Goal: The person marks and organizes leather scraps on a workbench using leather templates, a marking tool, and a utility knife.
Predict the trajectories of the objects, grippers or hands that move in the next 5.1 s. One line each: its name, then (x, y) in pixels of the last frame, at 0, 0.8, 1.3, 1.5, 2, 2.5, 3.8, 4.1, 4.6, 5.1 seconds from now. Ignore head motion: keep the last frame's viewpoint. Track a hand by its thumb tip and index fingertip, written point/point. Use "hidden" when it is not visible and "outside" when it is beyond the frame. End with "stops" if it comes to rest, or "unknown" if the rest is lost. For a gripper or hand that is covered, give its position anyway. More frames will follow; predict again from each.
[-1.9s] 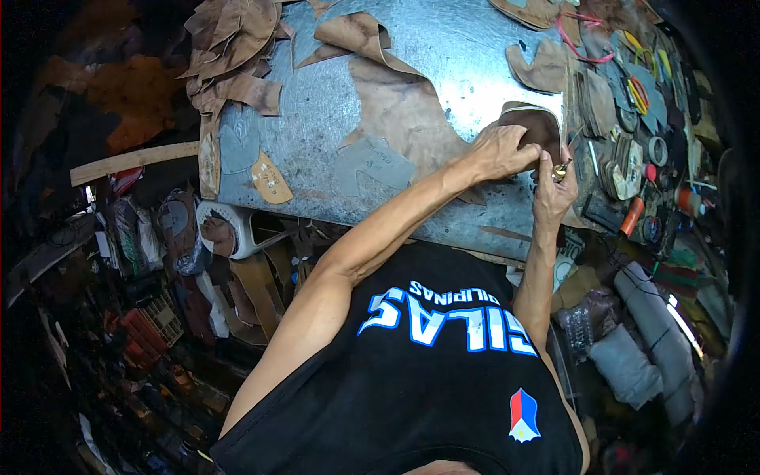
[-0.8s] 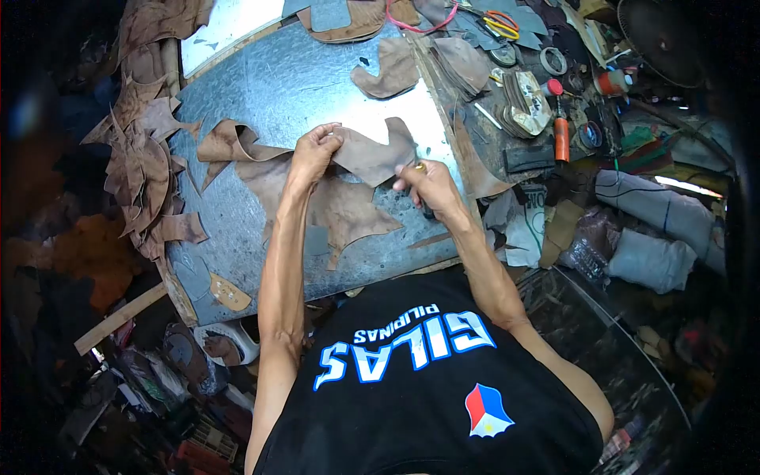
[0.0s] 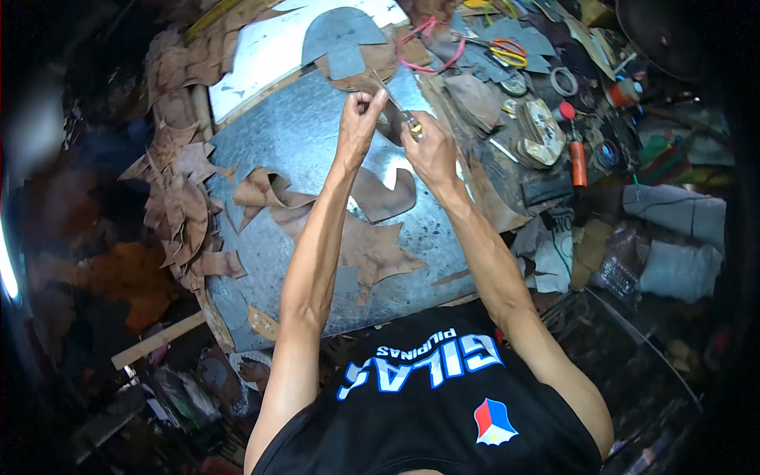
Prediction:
brass-handled utility knife: (410, 121) (406, 153) (414, 151) (415, 153) (416, 156) (424, 156) (399, 256) (372, 303) (329, 314) (357, 283)
gray V-shaped template: (346, 285) (346, 285) (346, 285) (346, 285) hidden hidden (343, 277) (313, 290) (317, 294) (335, 265)
large curled brown leather sheet: (303, 217) (303, 217) (303, 217) (303, 217) (303, 217) (303, 217) (322, 236) (306, 252) (304, 246) (304, 246)
stack of small notched leather pieces: (391, 119) (375, 131) (382, 131) (379, 131) (381, 129) (386, 137) (402, 136) stops
left hand: (381, 96)/(373, 102) (377, 109)/(368, 117) (386, 124)/(376, 131) (386, 125)/(373, 131) (367, 111)/(354, 118) (363, 106)/(374, 104) (333, 290)/(305, 273) (310, 307)/(282, 290) (312, 317)/(294, 299) (277, 313)/(269, 300)
right hand: (405, 129)/(409, 116) (378, 170)/(386, 130) (387, 163)/(390, 134) (389, 161)/(394, 134) (404, 152)/(408, 120) (409, 152)/(413, 125) (396, 264)/(395, 241) (370, 311)/(367, 296) (327, 323)/(324, 298) (348, 291)/(353, 285)

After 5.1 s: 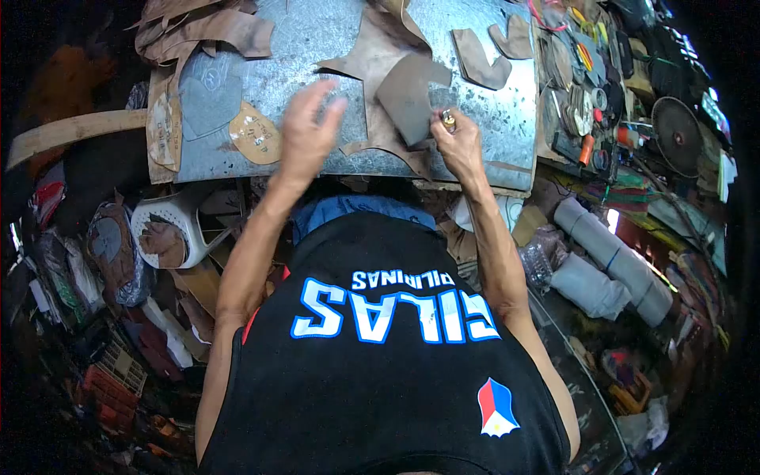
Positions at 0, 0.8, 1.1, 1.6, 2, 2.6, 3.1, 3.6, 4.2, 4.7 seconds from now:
brass-handled utility knife: (448, 119) (438, 133) (444, 138) (443, 137) (441, 136) (442, 136) (466, 101) (404, 146) (406, 153) (408, 159)
gray V-shaped template: (407, 95) (399, 115) (400, 120) (400, 119) (395, 121) (395, 118) (399, 105) stops
left hand: (342, 103)/(332, 83) (390, 146)/(377, 126) (398, 157)/(379, 128) (396, 151)/(379, 127) (399, 152)/(379, 131) (399, 152)/(380, 131) (400, 151)/(387, 131) (427, 98)/(397, 112) (442, 92)/(414, 94) (433, 126)/(415, 116)
right hand: (433, 122)/(434, 121) (433, 141)/(421, 117) (441, 143)/(424, 122) (437, 144)/(423, 121) (436, 143)/(422, 121) (436, 144)/(422, 120) (467, 106)/(464, 101) (414, 154)/(404, 140) (397, 144)/(387, 128) (414, 167)/(410, 154)

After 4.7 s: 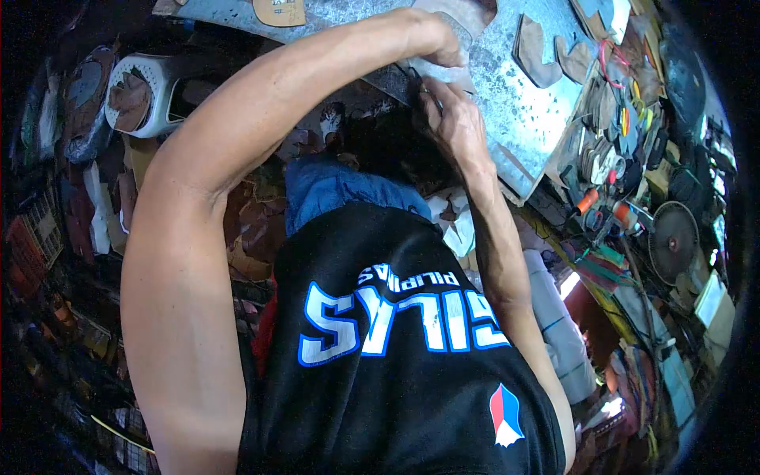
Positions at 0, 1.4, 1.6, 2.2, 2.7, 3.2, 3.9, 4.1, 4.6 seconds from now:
brass-handled utility knife: (424, 87) (437, 114) (443, 109) (462, 94) (474, 98) (446, 122) (431, 23) (416, 25) (415, 23)
left hand: (465, 74)/(448, 63) (423, 71)/(436, 48) (422, 77)/(434, 50) (418, 78)/(431, 50) (421, 79)/(434, 50) (426, 76)/(435, 48) (428, 73)/(425, 58) stops
right hand: (426, 97)/(428, 84) (447, 124)/(440, 106) (461, 102)/(444, 89) (480, 100)/(469, 88) (488, 104)/(475, 92) (449, 143)/(428, 113) (446, 23)/(431, 8) (429, 23)/(415, 14) (432, 19)/(417, 12)

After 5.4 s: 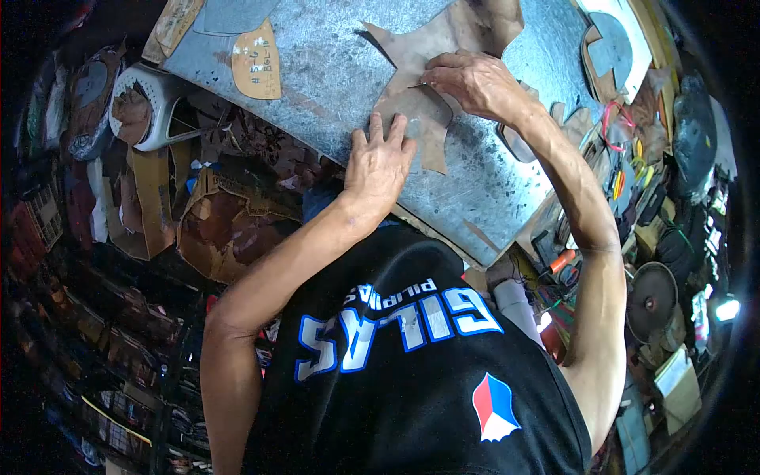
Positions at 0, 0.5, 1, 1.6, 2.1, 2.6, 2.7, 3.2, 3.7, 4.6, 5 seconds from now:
brass-handled utility knife: (422, 91) (441, 84) (450, 90) (448, 96) (462, 115) (464, 125) (463, 127) (464, 132) (464, 133) (455, 135) (446, 143)
right hand: (441, 85)/(431, 75) (449, 85)/(439, 75) (455, 94)/(443, 82) (459, 103)/(451, 89) (469, 124)/(466, 112) (469, 134)/(468, 120) (469, 136)/(468, 120) (466, 142)/(467, 131) (465, 144)/(467, 131) (454, 146)/(456, 142) (445, 152)/(447, 148)

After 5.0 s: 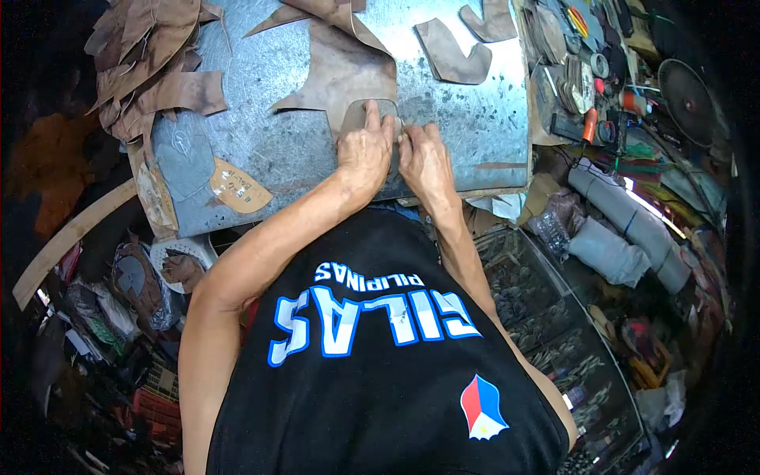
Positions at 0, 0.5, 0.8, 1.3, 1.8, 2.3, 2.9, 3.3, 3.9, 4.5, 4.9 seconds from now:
brass-handled utility knife: (403, 131) (515, 48) (483, 28) (503, 24) (402, 140) (385, 138) (390, 147) (411, 166) (435, 166) (380, 117) (378, 116)
left hand: (380, 142)/(382, 117) (383, 169)/(384, 114) (379, 170)/(381, 118) (379, 168)/(379, 115) (382, 174)/(366, 150) (381, 173)/(366, 147) (379, 170)/(365, 146) (382, 171)/(367, 145) (383, 171)/(366, 147) (378, 168)/(372, 133) (372, 164)/(374, 135)
right hand: (406, 138)/(407, 132) (498, 43)/(519, 36) (473, 32)/(486, 23) (485, 29)/(497, 36) (408, 152)/(403, 131) (395, 146)/(389, 132) (399, 154)/(393, 141) (418, 173)/(413, 159) (438, 172)/(435, 159) (391, 110)/(378, 109) (392, 107)/(384, 103)

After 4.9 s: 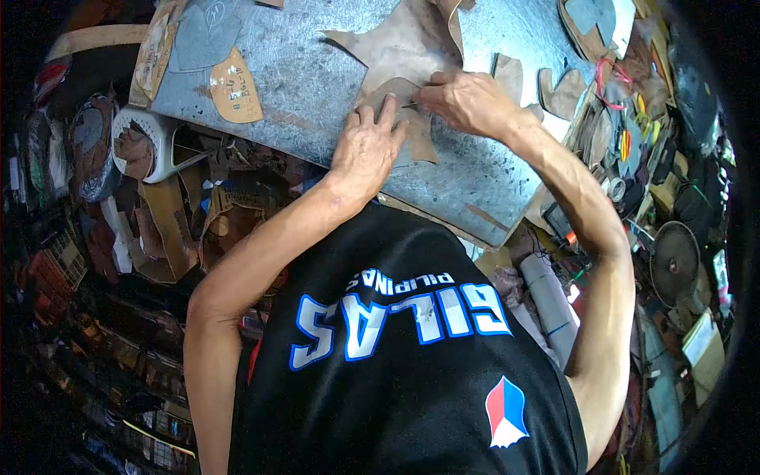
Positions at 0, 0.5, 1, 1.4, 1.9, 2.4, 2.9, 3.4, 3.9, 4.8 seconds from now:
brass-handled utility knife: (416, 104) (460, 136) (470, 178) (448, 236) (409, 159) (463, 212) (509, 238) (501, 190) (559, 175) (546, 193)
gray V-shaped template: (398, 96) (398, 96) (398, 96) (398, 96) (379, 119) (429, 169) (456, 209) (451, 192) (453, 185) (453, 185)
V-shaped brown leather piece: hidden hidden hidden hidden hidden hidden hidden (476, 187) (584, 113) (575, 103)
small angular leather offcut: (420, 137) (420, 137) (456, 157) hidden hidden hidden hidden hidden hidden hidden
left hand: (380, 145)/(399, 120) (380, 147)/(399, 119) (384, 156)/(395, 112) (374, 139)/(384, 114) (362, 87)/(380, 68) (365, 86)/(376, 70) (489, 177)/(471, 189) (479, 159)/(488, 147) (591, 90)/(587, 69) (553, 118)/(559, 103)
right hand: (434, 105)/(428, 98) (465, 144)/(463, 132) (460, 180)/(467, 183) (436, 230)/(450, 225) (394, 161)/(424, 150) (439, 214)/(445, 212) (496, 237)/(496, 228) (502, 201)/(499, 194) (558, 182)/(564, 182) (574, 176)/(575, 171)

